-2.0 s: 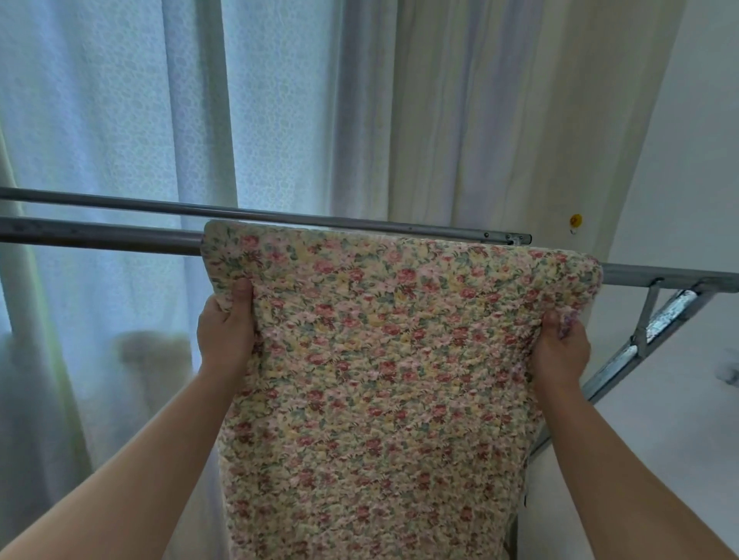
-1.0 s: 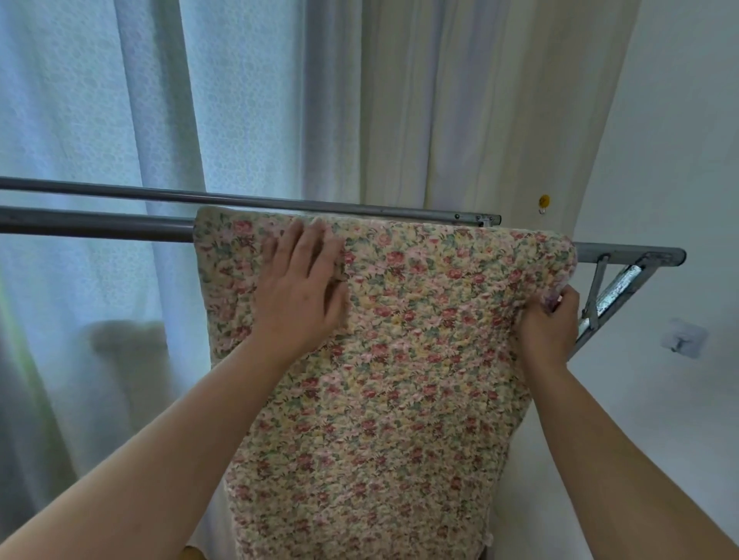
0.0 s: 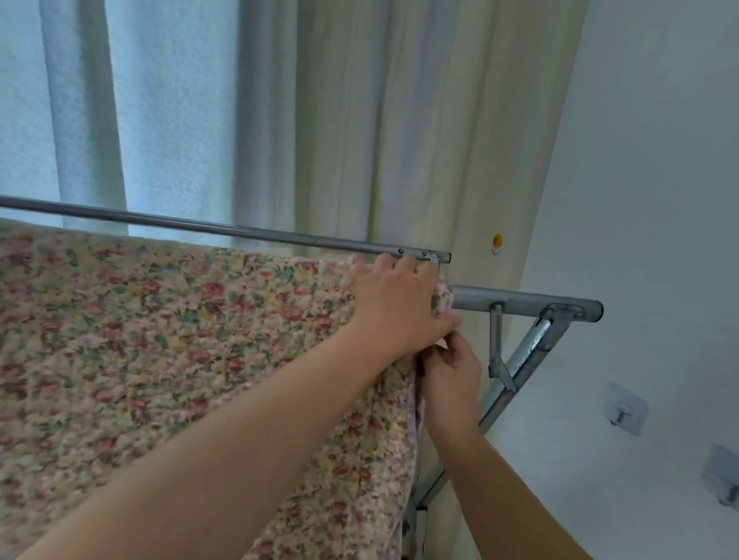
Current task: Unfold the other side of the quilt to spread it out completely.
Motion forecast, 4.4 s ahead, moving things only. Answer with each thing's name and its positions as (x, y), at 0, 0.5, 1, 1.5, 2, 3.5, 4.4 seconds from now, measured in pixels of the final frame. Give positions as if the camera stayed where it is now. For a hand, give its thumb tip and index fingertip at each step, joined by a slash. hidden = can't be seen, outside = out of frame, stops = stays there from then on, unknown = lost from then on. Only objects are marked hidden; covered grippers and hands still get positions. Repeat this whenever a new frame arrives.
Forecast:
floral patchwork quilt: (219, 393) (208, 388) (196, 391) (191, 392) (189, 387) (174, 378) (182, 375)
left hand: (459, 311)/(429, 269) (398, 276)/(425, 275) (385, 305)/(378, 260) (363, 299)/(366, 271) (304, 293)/(317, 265) (264, 273)/(271, 241) (164, 273)/(194, 240)
right hand: (424, 337)/(413, 325) (415, 324)/(404, 339) (432, 312)/(430, 305) (378, 257)/(383, 273) (381, 252)/(386, 278) (307, 247)/(321, 280) (304, 251)/(315, 278)

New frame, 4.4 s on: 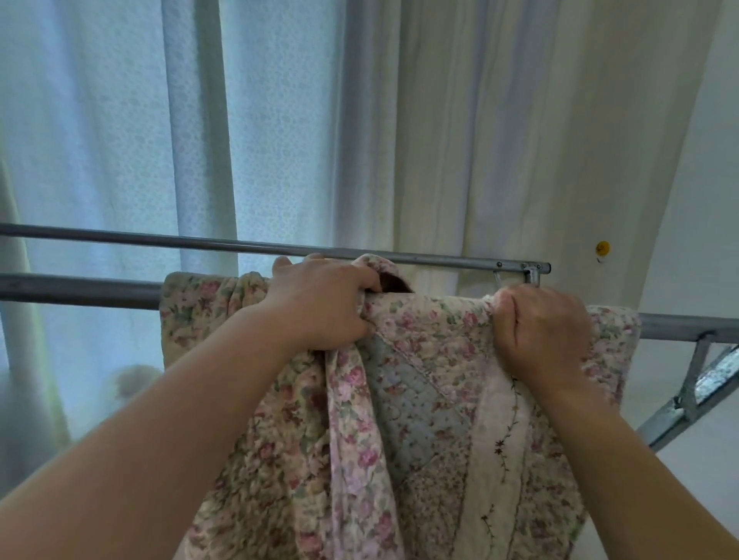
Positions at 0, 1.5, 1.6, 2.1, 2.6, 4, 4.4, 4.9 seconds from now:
floral patchwork quilt: (398, 421) (310, 434) (306, 438) (287, 443) (286, 428) (190, 430) (138, 433) (86, 437)
left hand: (371, 317)/(388, 280) (192, 306)/(218, 269) (189, 306)/(215, 271) (228, 294)/(230, 280) (170, 288)/(181, 274) outside/(33, 246) (9, 251)/(49, 242) outside/(15, 248)
right hand: (510, 288)/(506, 313) (424, 280)/(430, 305) (421, 280)/(427, 307) (242, 261)/(274, 297) (258, 266)/(281, 304) (257, 267)/(278, 297) (81, 249)/(125, 289) (95, 253)/(125, 293)

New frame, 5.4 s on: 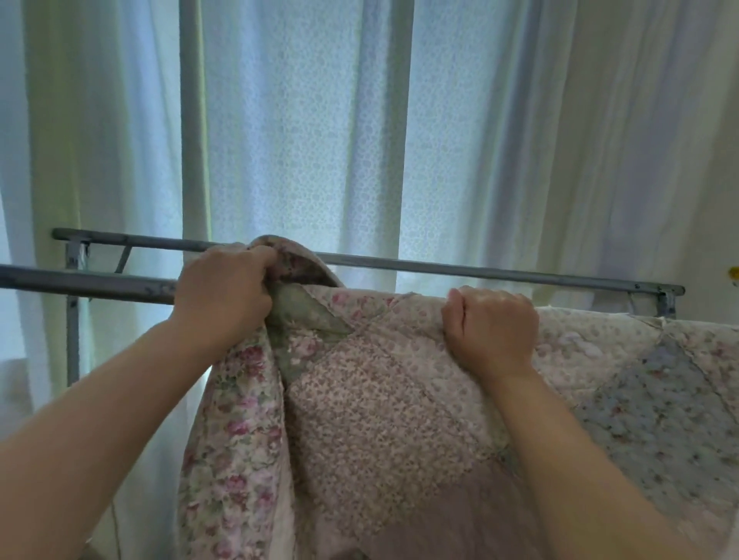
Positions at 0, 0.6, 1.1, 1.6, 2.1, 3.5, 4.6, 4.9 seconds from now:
floral patchwork quilt: (468, 433) (450, 433) (403, 430) (373, 428) (368, 426) (321, 437) (253, 433) (248, 446)
left hand: (251, 278)/(265, 271) (270, 270)/(284, 256) (235, 266)/(260, 261) (178, 264)/(191, 260) (172, 268)/(171, 241) (98, 261)/(108, 245) (85, 239)/(62, 262) (91, 303)/(78, 320)
right hand: (460, 288)/(466, 320) (313, 267)/(333, 292) (318, 275)/(337, 309) (321, 273)/(339, 308) (316, 272)/(333, 303) (243, 270)/(263, 298) (190, 261)/(218, 296) (186, 260)/(212, 297)

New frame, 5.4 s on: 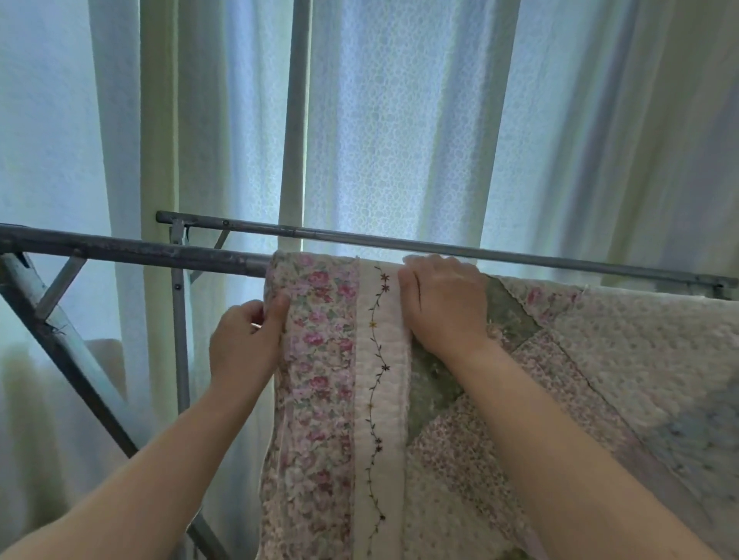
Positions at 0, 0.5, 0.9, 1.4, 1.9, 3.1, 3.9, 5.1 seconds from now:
floral patchwork quilt: (531, 421) (539, 427) (480, 438) (438, 437) (452, 433) (427, 427) (415, 427) (441, 433)
left hand: (288, 288)/(276, 332) (282, 314)/(293, 318) (280, 343)/(285, 357) (277, 372)/(289, 373) (292, 367)/(295, 381) (272, 372)/(275, 371) (262, 311)/(255, 326) (271, 326)/(277, 332)
right hand: (407, 264)/(410, 270) (313, 345)/(350, 336) (281, 334)/(302, 364) (253, 345)/(260, 358) (261, 405)/(280, 416) (230, 342)/(237, 365) (238, 385)/(246, 403) (313, 328)/(317, 308)

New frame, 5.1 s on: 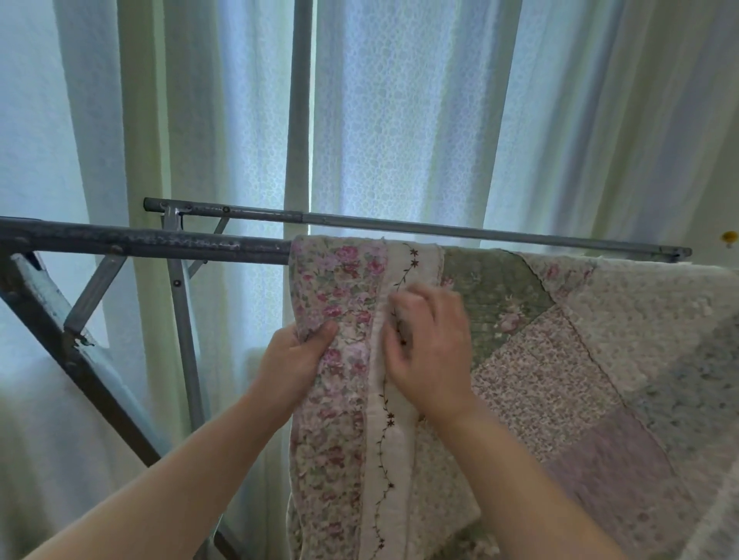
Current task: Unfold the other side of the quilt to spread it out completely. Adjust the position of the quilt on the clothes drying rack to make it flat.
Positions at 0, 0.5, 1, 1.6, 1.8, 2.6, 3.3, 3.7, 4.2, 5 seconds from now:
floral patchwork quilt: (548, 410) (589, 398) (591, 375) (631, 374) (654, 372) (729, 351) outside outside outside outside
left hand: (340, 319)/(345, 324) (371, 295)/(359, 248) (508, 295)/(491, 251) (639, 286)/(593, 264) (701, 286)/(645, 267) outside outside outside outside outside
right hand: (390, 317)/(394, 296) (452, 297)/(473, 243) (526, 298)/(539, 251) (646, 295)/(656, 260) (704, 297)/(704, 266) outside outside outside outside outside

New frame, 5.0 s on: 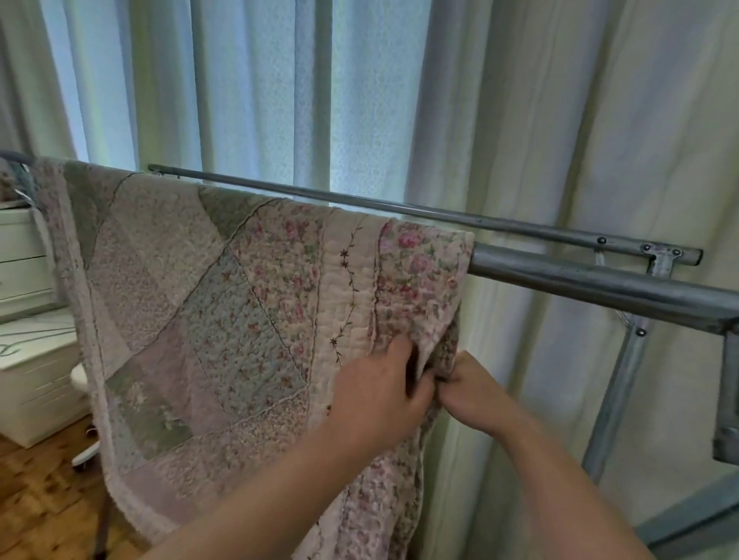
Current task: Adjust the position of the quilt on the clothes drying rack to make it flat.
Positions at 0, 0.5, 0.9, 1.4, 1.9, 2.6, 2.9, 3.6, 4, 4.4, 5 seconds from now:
floral patchwork quilt: (231, 358) (230, 364) (228, 361) (223, 377) (226, 377) (234, 367) (238, 366) (232, 366) (207, 357) (185, 343) (173, 310)
left hand: (431, 365)/(408, 360) (432, 388)/(403, 399) (405, 398)/(380, 412) (427, 344)/(406, 295) (448, 337)/(427, 319) (408, 442)/(394, 448) (437, 418)/(413, 422) (444, 354)/(444, 320) (393, 260)/(382, 223) (377, 266)/(360, 214) (283, 230)/(285, 190)
right hand: (424, 382)/(399, 379) (426, 370)/(417, 380) (447, 338)/(455, 363) (426, 331)/(424, 352) (431, 324)/(418, 334) (432, 399)/(419, 412) (429, 419)/(424, 420) (455, 316)/(430, 313) (461, 298)/(448, 299) (448, 309)/(453, 304) (308, 239)/(334, 207)

